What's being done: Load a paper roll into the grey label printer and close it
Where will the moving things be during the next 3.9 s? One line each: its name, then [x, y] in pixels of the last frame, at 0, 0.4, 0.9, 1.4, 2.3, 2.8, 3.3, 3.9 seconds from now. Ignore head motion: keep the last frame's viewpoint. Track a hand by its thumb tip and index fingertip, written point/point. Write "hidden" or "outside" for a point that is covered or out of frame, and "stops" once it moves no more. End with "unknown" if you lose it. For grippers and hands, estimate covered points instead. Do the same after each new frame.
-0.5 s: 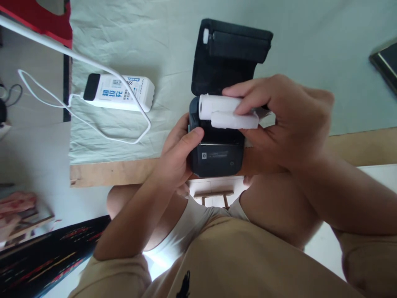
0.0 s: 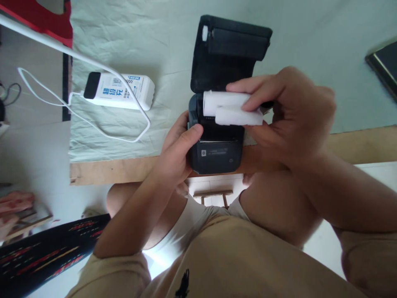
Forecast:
grey label printer: [216, 134] [216, 135] [214, 135] [217, 128] [221, 135] [225, 141] [222, 135] [222, 134]
white paper roll with narrow core: [231, 106] [229, 106] [218, 130] [219, 134] hidden hidden hidden hidden
left hand: [204, 115]/[207, 112] [205, 117]/[207, 114] [209, 124]/[207, 117] [219, 148]/[207, 115] [225, 140]/[215, 117] [211, 121]/[221, 126] [199, 115]/[221, 120] [218, 130]/[221, 114]
right hand: [239, 115]/[244, 115] [240, 115]/[237, 113] [222, 148]/[232, 147] [227, 125]/[232, 105] [229, 125]/[281, 143] [255, 132]/[247, 152] [252, 128]/[246, 152] [242, 129]/[248, 155]

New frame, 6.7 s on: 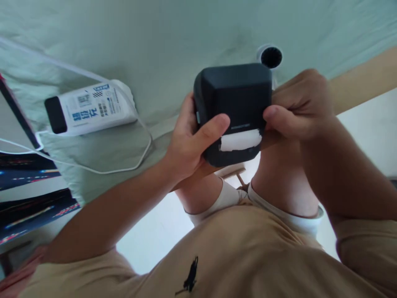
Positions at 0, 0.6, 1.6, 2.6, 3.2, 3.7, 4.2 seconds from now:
white paper roll with narrow core: hidden hidden [242, 113] [340, 29] [339, 18] stops
thin paper roll with wide black core: [269, 60] [269, 60] [269, 60] [269, 60] [269, 60] [304, 48] [279, 94]
left hand: [225, 108]/[216, 94] [195, 89]/[223, 96] [199, 87]/[222, 92] [223, 99]/[222, 94] [225, 99]/[225, 94] [223, 102]/[225, 94] [227, 96]/[224, 93]
right hand: [258, 112]/[281, 128] [248, 130]/[303, 121] [254, 97]/[262, 94] [291, 67]/[329, 19] [272, 85]/[277, 31] [273, 75]/[300, 21] [260, 117]/[277, 108]

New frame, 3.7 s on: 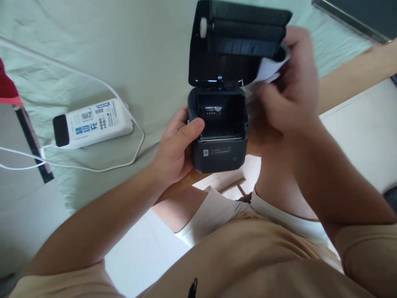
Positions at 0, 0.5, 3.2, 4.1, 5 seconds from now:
grey label printer: [218, 128] [218, 129] [221, 128] [220, 119] [218, 122]
thin paper roll with wide black core: [268, 70] [242, 104] hidden hidden [223, 122]
left hand: [204, 113]/[208, 107] [206, 108]/[208, 107] [230, 143]/[196, 89] [193, 97]/[211, 90] [178, 101]/[212, 104]
right hand: [249, 91]/[261, 51] [234, 124]/[245, 116] unknown

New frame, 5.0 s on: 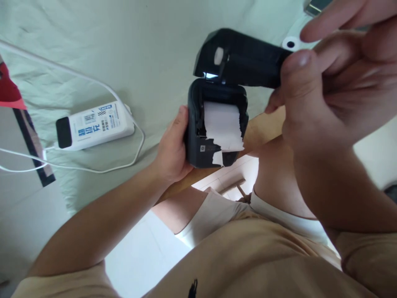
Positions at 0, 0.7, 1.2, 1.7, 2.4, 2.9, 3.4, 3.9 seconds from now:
white paper roll with narrow core: [290, 46] [290, 46] [290, 46] [290, 46] [297, 63] [293, 63] [291, 59] [296, 58]
thin paper roll with wide black core: [222, 123] [249, 107] [280, 85] [258, 86] stops
left hand: [179, 102]/[211, 105] [186, 103]/[214, 111] [186, 103]/[220, 107] [181, 101]/[218, 107] [191, 102]/[220, 106] [189, 105]/[218, 107] [187, 97]/[218, 111] [187, 101]/[218, 109]

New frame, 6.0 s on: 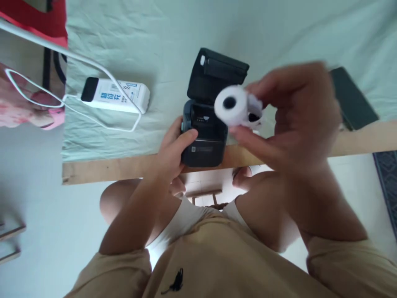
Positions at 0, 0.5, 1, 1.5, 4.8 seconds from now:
white paper roll with narrow core: hidden [204, 121] [203, 128] hidden [268, 94]
left hand: [199, 127]/[197, 119] [189, 134]/[195, 118] [204, 145]/[193, 119] [200, 147]/[189, 116] [175, 112]/[198, 125]

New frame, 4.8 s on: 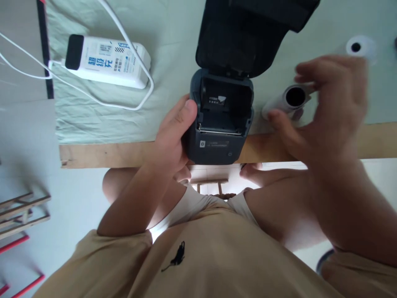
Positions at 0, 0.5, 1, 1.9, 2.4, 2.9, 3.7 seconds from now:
thin paper roll with wide black core: [285, 103] [255, 102] [219, 101] [220, 114] [222, 123] hidden hidden

